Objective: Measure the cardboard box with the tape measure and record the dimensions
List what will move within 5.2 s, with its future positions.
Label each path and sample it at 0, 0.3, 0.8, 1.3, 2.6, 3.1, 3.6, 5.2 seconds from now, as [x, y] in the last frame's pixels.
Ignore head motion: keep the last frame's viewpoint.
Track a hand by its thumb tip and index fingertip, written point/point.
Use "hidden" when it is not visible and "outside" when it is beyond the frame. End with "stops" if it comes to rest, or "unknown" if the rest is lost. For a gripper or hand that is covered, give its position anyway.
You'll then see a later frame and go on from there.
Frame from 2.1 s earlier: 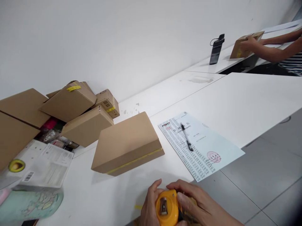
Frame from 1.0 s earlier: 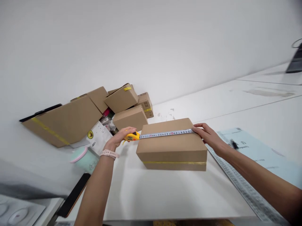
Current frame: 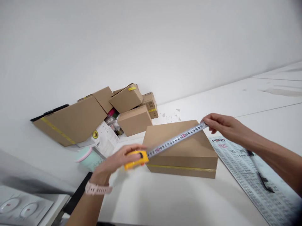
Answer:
yellow tape measure: [136, 159] [195, 208] [187, 202] [183, 205] [169, 191] [186, 197] [206, 204] hidden
plain cardboard box with yellow tape stripe: [180, 148] [180, 148] [180, 148] [180, 148] [184, 137] [184, 137] [184, 137] [171, 147]
left hand: [144, 155]/[148, 149] [185, 190]/[192, 190] [177, 173]/[186, 183] [176, 172]/[185, 182] [167, 176]/[163, 162] unknown
right hand: [201, 120]/[202, 128] [176, 119]/[177, 123] [173, 125]/[177, 128] [172, 125]/[180, 127] [194, 109]/[195, 117] [196, 115]/[178, 110] [191, 115]/[175, 115] [195, 147]/[187, 140]

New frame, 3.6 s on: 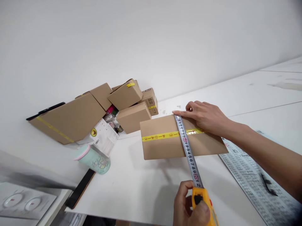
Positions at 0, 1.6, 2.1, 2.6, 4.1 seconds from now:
yellow tape measure: [203, 206] hidden outside hidden [155, 139]
plain cardboard box with yellow tape stripe: [182, 137] [169, 147] [170, 143] stops
black and white pen: [266, 181] [266, 181] [266, 181] [266, 181] outside
right hand: [191, 113]/[174, 113] [193, 147]/[185, 140] [294, 207]/[264, 194] outside/[276, 224] [260, 149]/[270, 158]

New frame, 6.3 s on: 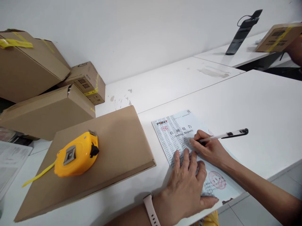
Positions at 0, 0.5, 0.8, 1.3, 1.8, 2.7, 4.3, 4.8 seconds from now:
yellow tape measure: [77, 154] [77, 154] [77, 154] [77, 154] [77, 154] [77, 154] [84, 148] outside
black and white pen: [223, 136] [222, 135] [222, 135] [222, 134] [223, 135] [222, 134] [194, 158] [194, 158]
left hand: [224, 204]/[201, 161] [225, 204]/[201, 162] [225, 204]/[202, 162] [226, 204]/[202, 162] [225, 205]/[201, 162] [225, 204]/[202, 162] [91, 153]/[79, 135] unknown
right hand: [189, 139]/[197, 145] [190, 140]/[198, 146] [190, 140]/[198, 146] [190, 140]/[198, 145] [190, 139]/[199, 145] [190, 139]/[200, 144] [205, 129]/[196, 124] outside

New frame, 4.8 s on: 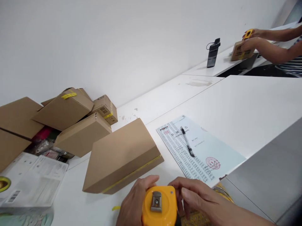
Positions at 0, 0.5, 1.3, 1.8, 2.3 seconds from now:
yellow tape measure: [159, 207] [62, 178] [82, 166] [86, 158] [117, 222]
right hand: [177, 188]/[169, 204] [155, 121]/[163, 132] unknown

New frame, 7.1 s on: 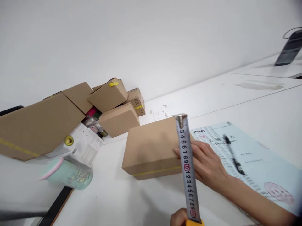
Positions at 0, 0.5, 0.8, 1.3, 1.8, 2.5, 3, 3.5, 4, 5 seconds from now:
yellow tape measure: hidden hidden outside [227, 186] [208, 175] [213, 175] stops
black and white pen: [234, 154] [234, 154] [234, 154] [237, 151] [293, 146] [277, 150] [276, 142] [283, 146] [283, 147] [281, 145]

